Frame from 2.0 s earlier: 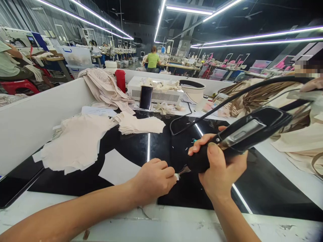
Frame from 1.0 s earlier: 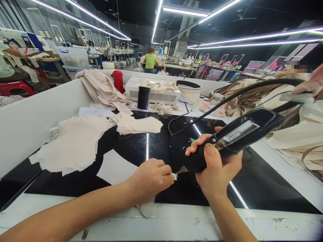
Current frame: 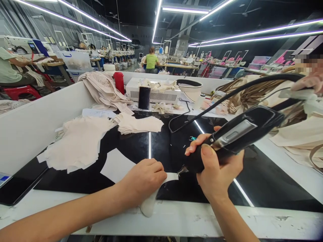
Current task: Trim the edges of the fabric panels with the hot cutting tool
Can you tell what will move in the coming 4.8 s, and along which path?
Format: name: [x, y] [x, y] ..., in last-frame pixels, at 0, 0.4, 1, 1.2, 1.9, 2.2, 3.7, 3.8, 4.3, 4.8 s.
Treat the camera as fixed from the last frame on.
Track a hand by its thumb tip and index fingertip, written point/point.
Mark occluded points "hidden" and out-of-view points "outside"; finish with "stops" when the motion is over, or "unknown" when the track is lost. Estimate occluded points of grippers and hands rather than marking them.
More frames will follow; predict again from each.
black hot cutting tool: [233, 138] [234, 139] [235, 138] [228, 135] [232, 136] [227, 136] [242, 154] [242, 155] [243, 160] [242, 160]
pale beige fabric panel: [133, 175] [134, 175] [134, 175] [134, 175] [135, 175] [135, 175] [136, 175] [136, 175] [142, 167] [142, 167]
left hand: [162, 175]/[160, 182] [157, 178]/[160, 187] [156, 183]/[164, 187] [159, 182]/[165, 186] [160, 182]/[165, 188] [159, 182]/[164, 190] [152, 178]/[154, 186] [150, 179]/[154, 186] [153, 175]/[156, 183] [149, 174]/[157, 182]
right hand: [199, 142]/[215, 133] [198, 143]/[215, 135] [201, 142]/[214, 134] [197, 141]/[208, 129] [199, 140]/[213, 130] [197, 139]/[211, 131] [199, 156]/[218, 145] [200, 156]/[219, 145] [196, 159]/[219, 153] [195, 159]/[219, 153]

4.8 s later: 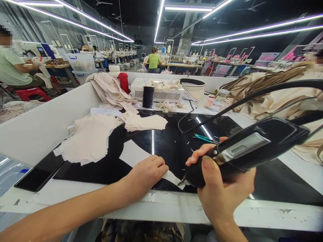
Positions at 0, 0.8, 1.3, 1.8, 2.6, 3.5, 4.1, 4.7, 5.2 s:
black hot cutting tool: [244, 151] [243, 141] [220, 135] [217, 135] [227, 135] [212, 130] [201, 129] [202, 128] [228, 138]
pale beige fabric panel: [148, 163] [148, 164] [148, 164] [148, 164] [147, 164] [148, 164] [148, 164] [148, 164] [141, 166]
left hand: [155, 169]/[162, 176] [154, 175]/[162, 180] [156, 176]/[165, 177] [162, 177]/[167, 177] [165, 183]/[166, 181] [163, 184]/[167, 180] [162, 184]/[168, 180] [154, 176]/[161, 174] [135, 178]/[144, 177]
right hand: [199, 150]/[222, 146] [201, 143]/[220, 135] [190, 138]/[202, 134] [188, 139]/[199, 137] [194, 138]/[207, 130] [186, 132]/[197, 132] [178, 130]/[189, 131] [179, 131]/[191, 130] [196, 142]/[207, 129]

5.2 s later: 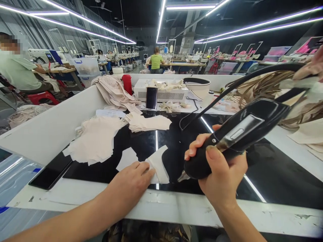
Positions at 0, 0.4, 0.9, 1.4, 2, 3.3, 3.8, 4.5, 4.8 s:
black hot cutting tool: [236, 137] [228, 140] [228, 141] [228, 141] [216, 132] [206, 127] [213, 134] [216, 134] [215, 134]
pale beige fabric panel: [145, 167] [145, 173] [144, 173] [144, 174] [144, 174] [145, 176] [149, 192] stops
left hand: [140, 178]/[149, 178] [145, 177]/[148, 184] [167, 183]/[171, 186] [160, 181]/[169, 182] [160, 183]/[168, 183] [161, 183]/[170, 181] [161, 183]/[165, 180] [150, 170]/[156, 171] [156, 180]/[159, 174]
right hand: [202, 142]/[213, 129] [195, 145]/[207, 133] [194, 147]/[206, 134] [196, 148]/[209, 134] [190, 135]/[204, 126] [180, 132]/[194, 123] [187, 142]/[199, 129] stops

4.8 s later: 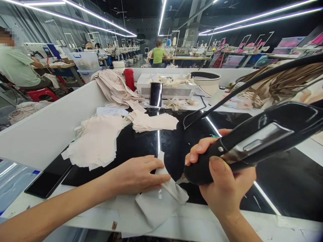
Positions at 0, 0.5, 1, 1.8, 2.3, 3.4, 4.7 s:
black hot cutting tool: [250, 143] [248, 142] [240, 138] [246, 144] [232, 136] [202, 125] [243, 126]
left hand: [163, 185]/[167, 178] [164, 197]/[171, 184] [163, 196]/[172, 184] [163, 198]/[172, 184] [163, 199]/[172, 184] [167, 199]/[175, 182] [161, 174]/[165, 171]
right hand: [209, 153]/[220, 135] [207, 149]/[220, 134] [206, 145]/[222, 129] [206, 152]/[220, 136] [199, 144]/[214, 129] [183, 129]/[197, 122] [202, 131]/[217, 126]

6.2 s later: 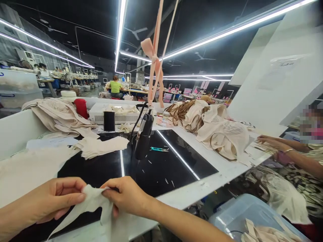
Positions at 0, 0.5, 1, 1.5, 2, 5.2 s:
pale beige fabric panel: [93, 208] [100, 157] [109, 147] stops
pale beige fabric panel: hidden hidden [30, 194] [30, 194] [41, 182] hidden
left hand: [92, 188]/[84, 199] [90, 148]/[83, 151] [91, 152]/[94, 153] [75, 149]/[84, 148] [54, 163]/[48, 160] unknown
right hand: [104, 194]/[94, 199] [107, 155]/[108, 161] [114, 152]/[116, 146] [125, 153]/[115, 151] [110, 181]/[97, 192] unknown

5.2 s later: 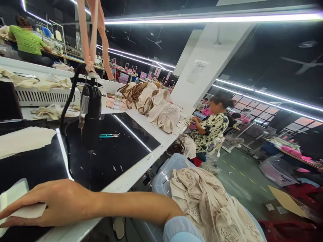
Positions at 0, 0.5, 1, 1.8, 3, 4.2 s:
black hot cutting tool: [91, 111] [91, 111] [77, 114] [40, 123] [27, 128] [22, 129]
pale beige fabric panel: hidden [8, 228] [20, 241] outside outside outside

